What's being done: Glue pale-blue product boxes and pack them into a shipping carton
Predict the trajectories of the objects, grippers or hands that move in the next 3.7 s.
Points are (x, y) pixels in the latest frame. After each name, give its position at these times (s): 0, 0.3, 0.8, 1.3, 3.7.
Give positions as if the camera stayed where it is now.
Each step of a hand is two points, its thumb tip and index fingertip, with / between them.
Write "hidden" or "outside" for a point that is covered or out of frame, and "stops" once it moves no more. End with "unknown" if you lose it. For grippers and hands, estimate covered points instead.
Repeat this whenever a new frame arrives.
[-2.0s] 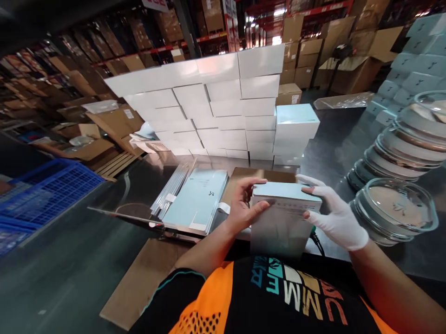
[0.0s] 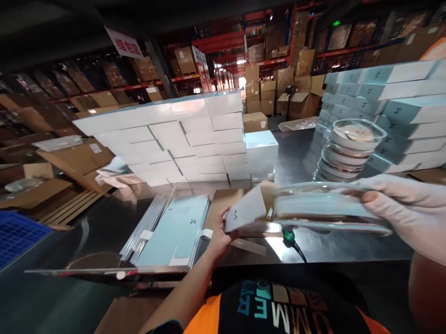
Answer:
pale-blue product box: (247, 212) (262, 221) (256, 220) (248, 218) (244, 223)
left hand: (244, 232)/(231, 208) (254, 251)/(242, 228) (248, 238)/(248, 228) (247, 242)/(239, 225) (232, 223)/(222, 215)

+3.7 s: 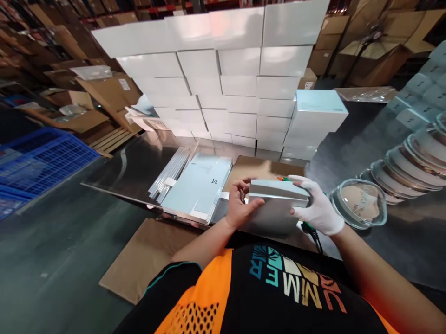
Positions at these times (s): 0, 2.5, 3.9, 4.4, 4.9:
green hot glue gun: (304, 223) hidden hidden (356, 186) (320, 220)
pale-blue product box: (277, 206) (334, 91) stops
pale-blue product box: hidden (279, 188) (285, 201) (282, 205) (284, 211)
left hand: (262, 201)/(249, 188) (270, 210)/(260, 185) (280, 197)/(268, 176) (274, 196)/(262, 176) (268, 194)/(260, 175)

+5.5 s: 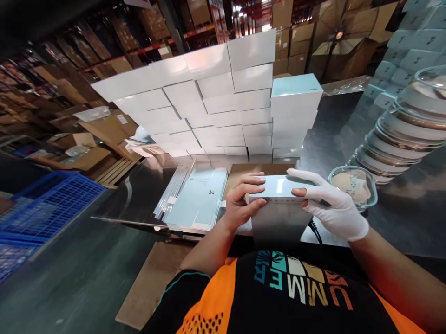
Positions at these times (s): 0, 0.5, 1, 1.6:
pale-blue product box: (279, 206) (276, 186) (296, 173) (282, 194)
lidded glass food container: (352, 187) (352, 187) (385, 184) hidden
left hand: (264, 200)/(263, 190) (256, 190)/(253, 154) (274, 199)/(258, 175) (271, 223)/(261, 204)
right hand: (301, 201)/(292, 196) (309, 203)/(314, 165) (413, 188)/(408, 184) (332, 187)/(334, 160)

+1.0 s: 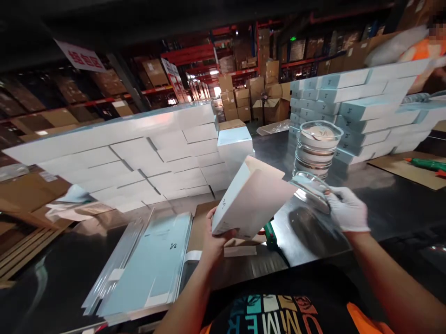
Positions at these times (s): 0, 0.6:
pale-blue product box: (251, 199) (247, 221)
left hand: (236, 230)/(219, 209) (242, 257)/(230, 238)
right hand: (324, 192)/(322, 189) (270, 208)/(269, 185)

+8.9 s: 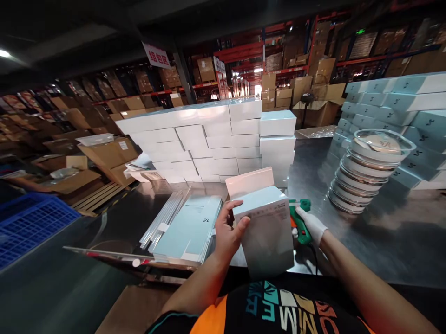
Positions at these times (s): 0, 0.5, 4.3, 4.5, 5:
green hot glue gun: (300, 218) (303, 246) stops
pale-blue product box: (265, 232) (270, 234) (293, 198) (290, 203) (282, 234)
lidded glass food container: (381, 147) (381, 147) (361, 196) (374, 183) (285, 223)
left hand: (248, 216)/(241, 204) (255, 217)/(251, 208) (283, 224)/(285, 210) (269, 225)/(260, 206) (261, 259)/(252, 233)
right hand: (293, 207)/(291, 218) (277, 203)/(275, 189) (349, 200)/(343, 205) (387, 194)/(388, 204) (296, 219)/(290, 202)

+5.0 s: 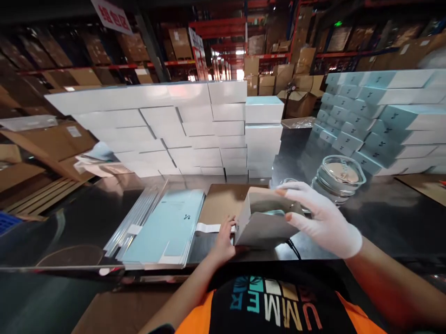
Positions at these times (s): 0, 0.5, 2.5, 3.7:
green hot glue gun: (289, 236) (289, 236) (285, 224) (283, 226)
pale-blue product box: (267, 223) (256, 229) (250, 221) (250, 221)
lidded glass food container: (270, 212) (258, 228) hidden hidden
left hand: (248, 249)/(238, 224) (247, 242)/(241, 221) (244, 220)/(238, 207) (240, 222)/(237, 211)
right hand: (285, 212)/(278, 193) (294, 245)/(268, 213) (279, 225)/(279, 226) (260, 202)/(256, 193)

